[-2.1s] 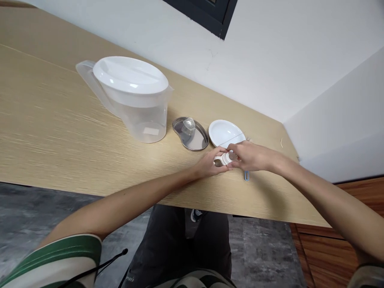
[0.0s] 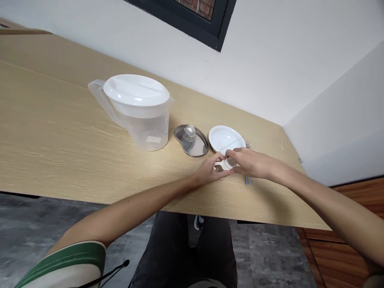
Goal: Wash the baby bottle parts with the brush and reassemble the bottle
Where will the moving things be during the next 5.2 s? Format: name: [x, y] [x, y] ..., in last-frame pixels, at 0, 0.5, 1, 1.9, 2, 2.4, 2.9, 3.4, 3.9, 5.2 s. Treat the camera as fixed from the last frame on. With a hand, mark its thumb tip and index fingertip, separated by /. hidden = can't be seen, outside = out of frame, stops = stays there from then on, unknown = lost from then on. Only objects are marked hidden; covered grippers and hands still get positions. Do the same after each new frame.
left hand: [233, 173]/[226, 164] [229, 173]/[226, 158] [229, 171]/[227, 160] [229, 171]/[224, 156] [228, 172]/[224, 156] [230, 172]/[226, 160] stops
right hand: [235, 169]/[230, 163] [226, 166]/[231, 166] [222, 166]/[227, 158] [226, 166]/[227, 164] [223, 163]/[226, 164] [225, 167]/[227, 161] [221, 162]/[228, 166] [222, 167]/[227, 159] [225, 171]/[228, 162] [269, 140]/[261, 146]

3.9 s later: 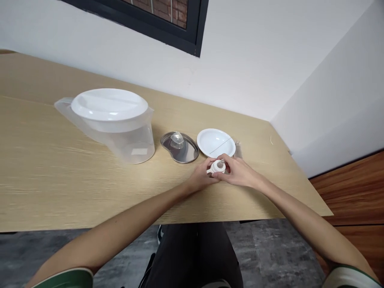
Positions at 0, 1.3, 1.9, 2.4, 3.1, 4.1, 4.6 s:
white collar with nipple and straw: [220, 166] [218, 166] [215, 168] [215, 168] [215, 168] [209, 158] [214, 164]
left hand: [221, 178]/[219, 162] [221, 178]/[218, 163] [216, 182]/[214, 162] [217, 183]/[216, 163] [215, 179]/[214, 162] [215, 170]/[210, 158] [215, 178]/[213, 160]
right hand: [214, 174]/[218, 165] [256, 137]/[250, 143] [245, 144]/[243, 149] [242, 147]/[242, 148] stops

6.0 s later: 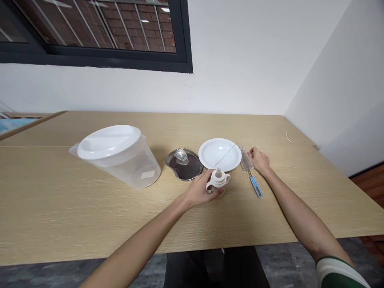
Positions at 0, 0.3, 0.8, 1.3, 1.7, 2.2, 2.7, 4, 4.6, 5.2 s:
left hand: [221, 190]/[220, 174] [221, 192]/[220, 176] [220, 193]/[220, 176] [221, 193]/[221, 176] [222, 194]/[221, 176] [222, 193]/[221, 175] [222, 193]/[221, 176] [223, 200]/[219, 172] [222, 195]/[218, 173] [220, 194]/[219, 172]

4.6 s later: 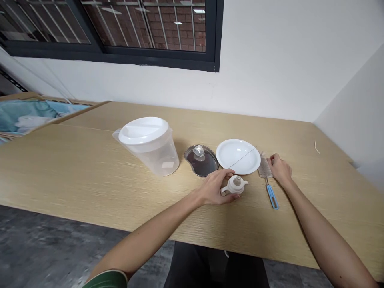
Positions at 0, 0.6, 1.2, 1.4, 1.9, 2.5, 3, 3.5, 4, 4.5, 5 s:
left hand: [236, 198]/[235, 174] [235, 196]/[235, 174] [237, 198]/[235, 176] [237, 198]/[236, 177] [237, 202]/[236, 177] [239, 203]/[237, 178] stops
right hand: [268, 158]/[271, 159] [267, 158]/[270, 159] [268, 158]/[270, 159] [267, 158]/[270, 159] [267, 158]/[271, 159] [268, 158]/[271, 159] [268, 159]/[272, 160] [268, 159]/[272, 160] [275, 154]/[276, 157] [238, 186]/[241, 172] [228, 187]/[242, 182]

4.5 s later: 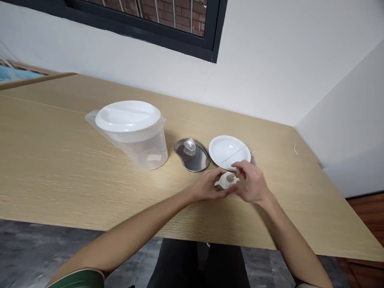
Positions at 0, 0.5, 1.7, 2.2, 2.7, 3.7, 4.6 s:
clear plastic bottle cap: [190, 146] [190, 146] [193, 148] [225, 156] [243, 171] [231, 173] [227, 173]
left hand: [228, 192]/[229, 177] [222, 192]/[229, 177] [192, 146]/[196, 143] [220, 162]/[217, 150] [234, 192]/[229, 159] [228, 190]/[229, 172] unknown
right hand: [232, 183]/[234, 169] [220, 184]/[233, 179] [254, 167]/[249, 169] [221, 177]/[228, 151] [238, 179]/[241, 162] [229, 186]/[228, 175] [243, 287]/outside

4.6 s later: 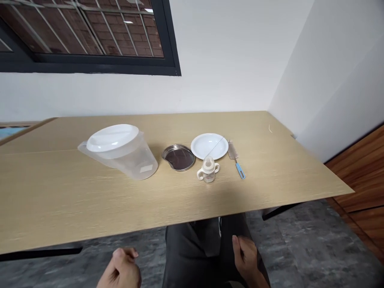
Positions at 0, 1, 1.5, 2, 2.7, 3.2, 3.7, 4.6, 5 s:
white collar with nipple and straw: [209, 165] hidden hidden [209, 166] [209, 165] [210, 165] [209, 167] [211, 158] [225, 150]
clear plastic bottle cap: [209, 162] [208, 161] [207, 162] [210, 148] [216, 148] stops
right hand: [236, 242]/[237, 253] [198, 165]/[210, 159] [201, 164]/[208, 164] [202, 149]/[206, 148] [214, 151]/[217, 148] [202, 162]/[209, 157] [208, 175]/[202, 167] [207, 162]/[213, 161] [220, 142]/[224, 150]

